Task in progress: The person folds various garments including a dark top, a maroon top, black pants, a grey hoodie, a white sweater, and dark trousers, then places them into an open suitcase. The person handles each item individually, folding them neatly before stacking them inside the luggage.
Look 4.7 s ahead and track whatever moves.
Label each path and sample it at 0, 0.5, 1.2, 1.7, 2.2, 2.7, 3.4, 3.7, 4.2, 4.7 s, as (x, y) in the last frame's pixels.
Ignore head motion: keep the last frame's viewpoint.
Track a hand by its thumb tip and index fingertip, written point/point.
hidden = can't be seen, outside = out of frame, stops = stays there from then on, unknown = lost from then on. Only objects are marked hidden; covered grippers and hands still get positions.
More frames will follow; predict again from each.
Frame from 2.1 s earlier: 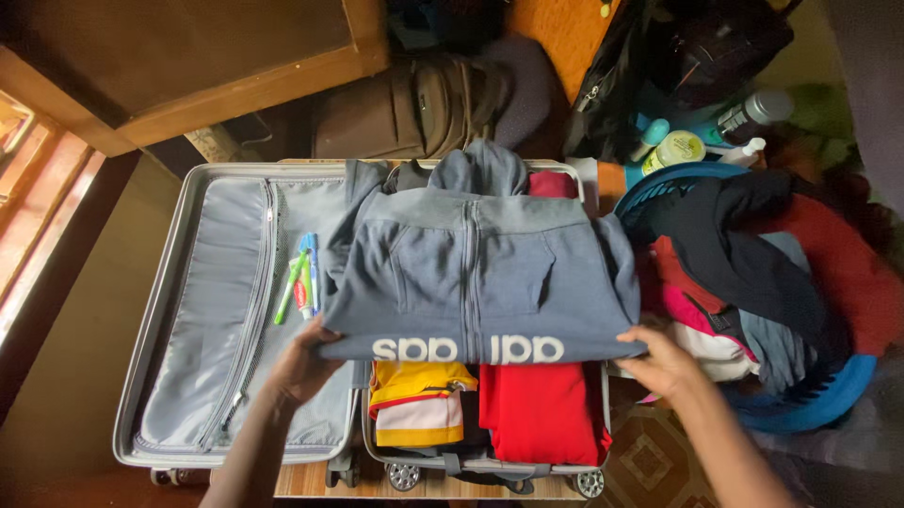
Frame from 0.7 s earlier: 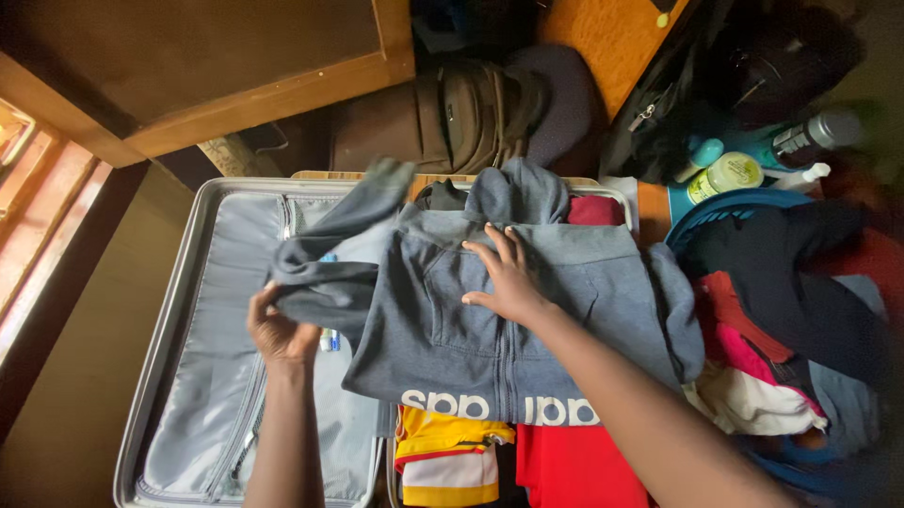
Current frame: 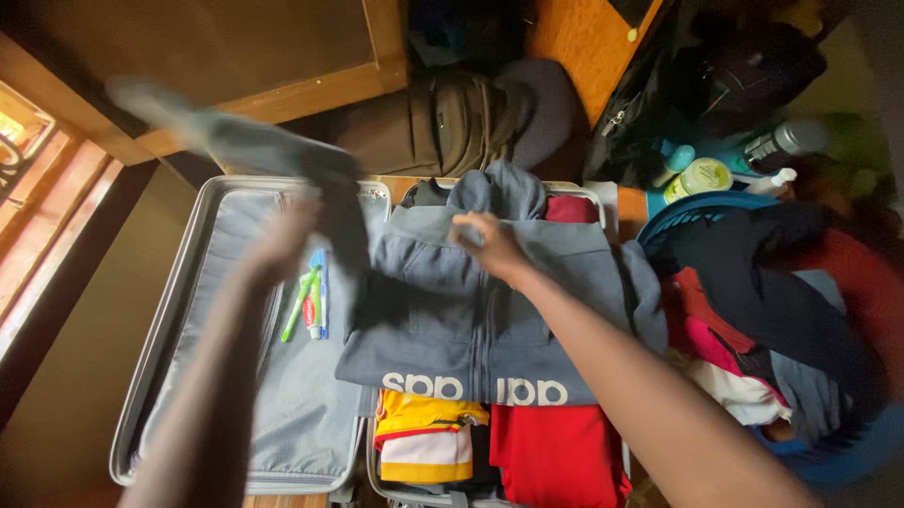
left hand: (327, 201)/(345, 203) (481, 344)/(498, 299) (422, 311)/(396, 297) (417, 301)/(407, 258) (574, 361)/(566, 330) (570, 364)/(555, 342) (388, 229)/(418, 233) (404, 293)/(408, 284) (377, 298)/(365, 304) (379, 317)/(348, 321)
right hand: (447, 237)/(451, 216) (518, 271)/(516, 256) (577, 255)/(570, 252) (614, 271)/(611, 263) (698, 255)/(668, 244) (800, 233)/(810, 176) (579, 349)/(567, 314) (622, 331)/(603, 310) (593, 358)/(582, 327) (543, 405)/(535, 331)

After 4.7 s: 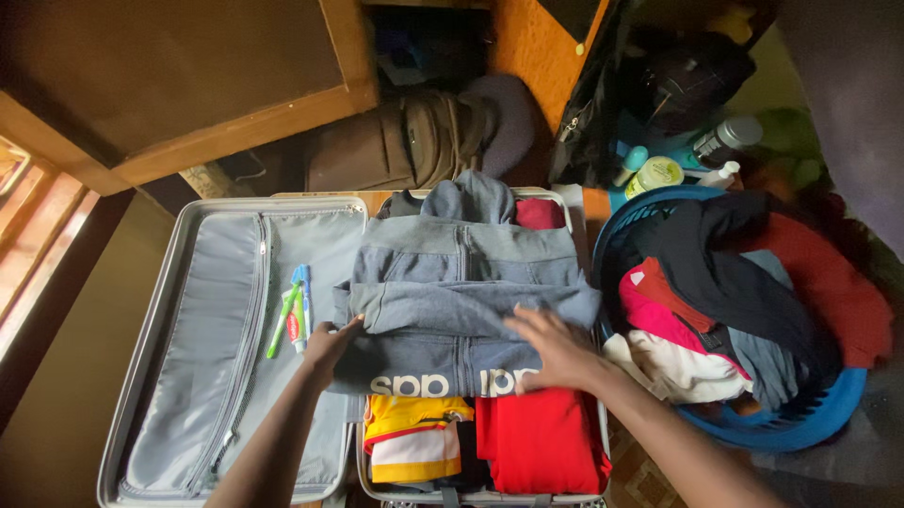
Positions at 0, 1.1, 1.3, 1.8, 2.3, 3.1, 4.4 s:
grey Adidas zip hoodie: (463, 299) (474, 319) (469, 327) (471, 319) (468, 318) (481, 344) (473, 338)
left hand: (361, 318)/(332, 325) (368, 333)/(382, 313) (367, 332)/(375, 322) (436, 366)/(422, 346) (425, 363)/(446, 327) (336, 365)/(356, 332) (355, 331)/(360, 336)
right hand: (520, 387)/(508, 318) (602, 340)/(597, 322) (576, 327)/(577, 321) (572, 324)/(578, 314) (508, 366)/(496, 322) (606, 351)/(596, 332) (562, 343)/(528, 321)

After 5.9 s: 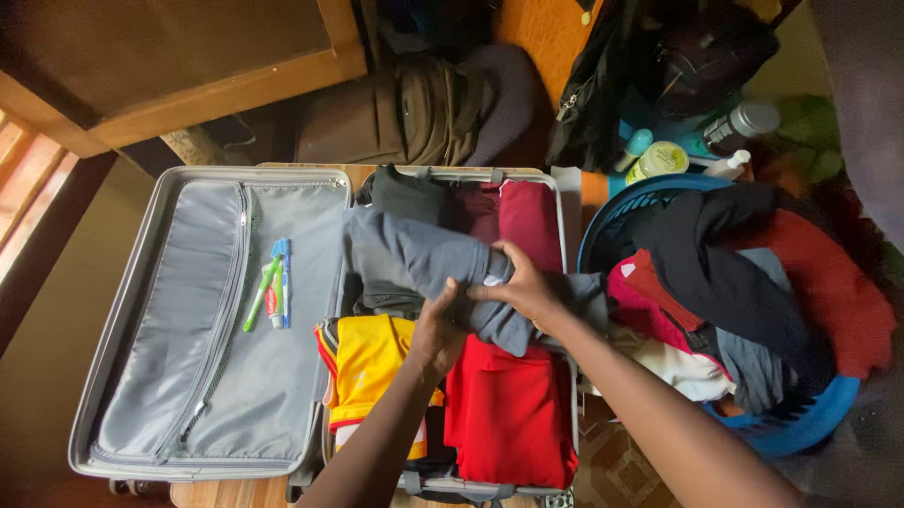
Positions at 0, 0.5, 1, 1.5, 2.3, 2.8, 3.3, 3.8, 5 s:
grey Adidas zip hoodie: (459, 275) (499, 263) (482, 291) (471, 354) (460, 391) (455, 380) (459, 378) (460, 369) (450, 362)
left hand: (449, 281)/(458, 268) (489, 230)/(494, 210) (444, 202)/(443, 195) (427, 249)/(405, 265) (461, 332)/(449, 297) (452, 336)/(434, 301) (455, 336)/(435, 304) (445, 334)/(432, 306) (431, 281)/(431, 284)
right hand: (471, 295)/(484, 254) (482, 172)/(481, 134) (532, 192)/(476, 217) (492, 326)/(457, 344) (449, 335)/(470, 298) (449, 350)/(471, 313) (450, 464)/(467, 435) (463, 442)/(470, 435) (487, 346)/(487, 307)

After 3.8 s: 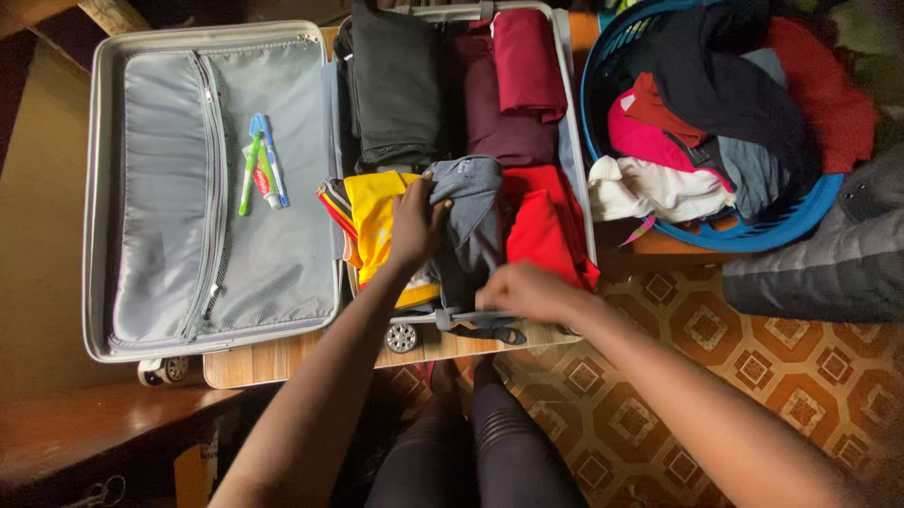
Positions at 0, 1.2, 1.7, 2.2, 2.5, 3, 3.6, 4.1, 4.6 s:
white ribbed sweater: (655, 190) (655, 190) (655, 190) (632, 221) (643, 196) (756, 71) hidden hidden hidden
left hand: (449, 200)/(431, 171) (425, 146)/(425, 152) (552, 128)/(551, 133) (588, 209)/(586, 194) (595, 150)/(606, 150) outside outside unknown
right hand: (480, 302)/(485, 297) (498, 200)/(494, 160) (694, 171)/(697, 149) (702, 178)/(699, 121) (687, 176)/(715, 119) (732, 113)/(768, 91) unknown

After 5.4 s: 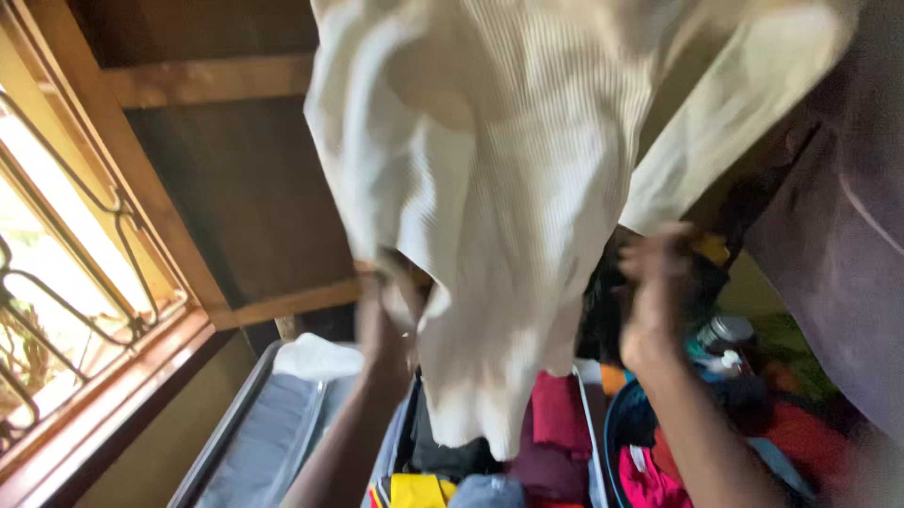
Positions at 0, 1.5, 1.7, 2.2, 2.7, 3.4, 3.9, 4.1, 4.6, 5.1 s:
white ribbed sweater: (501, 183) (506, 313) (500, 307) (515, 305) (505, 297) (500, 305) (514, 301) (515, 315) (531, 246) (538, 232)
left hand: (357, 275)/(377, 255) (387, 250)/(405, 253) (384, 220)/(402, 220) (380, 236)/(386, 229) (363, 230)/(360, 222) (439, 272)/(422, 232) (504, 228)/(506, 196) (490, 225)/(490, 193) (458, 240)/(464, 225) (507, 276)/(511, 272)
right hand: (673, 222)/(639, 234) (601, 279)/(590, 280) (626, 266)/(613, 267) (636, 269)/(631, 258) (677, 230)/(674, 224) (570, 264)/(573, 258) (546, 272)/(585, 210) (549, 294)/(537, 278) (526, 174)/(515, 160) (530, 143)/(518, 127)

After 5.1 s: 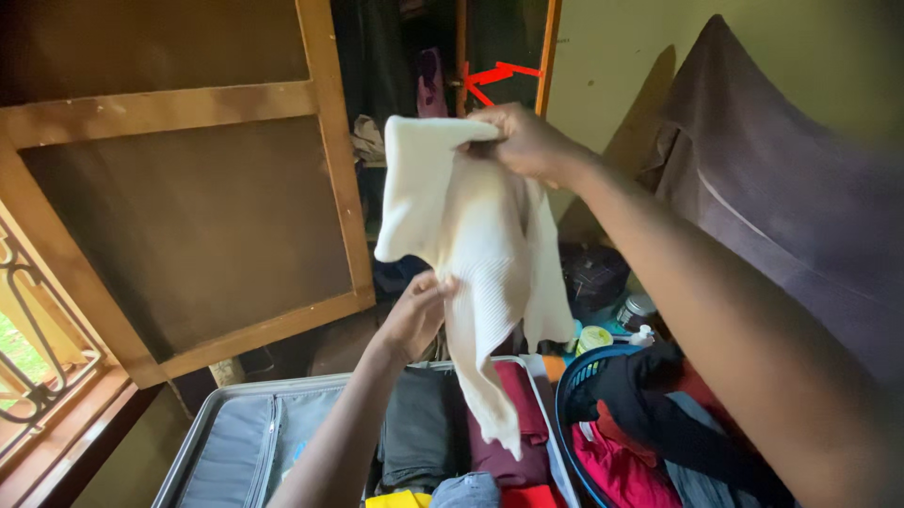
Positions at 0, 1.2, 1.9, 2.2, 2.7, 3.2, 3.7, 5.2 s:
white ribbed sweater: (473, 240) (481, 324) (451, 343) (444, 338) (497, 364) (478, 392) (468, 392) (463, 393)
left hand: (452, 284)/(455, 280) (473, 294)/(485, 255) (475, 294)/(475, 272) (452, 286)/(445, 251) (500, 450)/(509, 431) (486, 366)/(466, 351) (493, 370)/(491, 355) (475, 388)/(477, 369)
right hand: (458, 158)/(446, 144) (503, 262)/(487, 271) (472, 374)/(454, 351) (505, 343)/(442, 387) (540, 349)/(496, 361) (513, 362)/(477, 374) (505, 385)/(476, 393) (494, 355)/(476, 369)

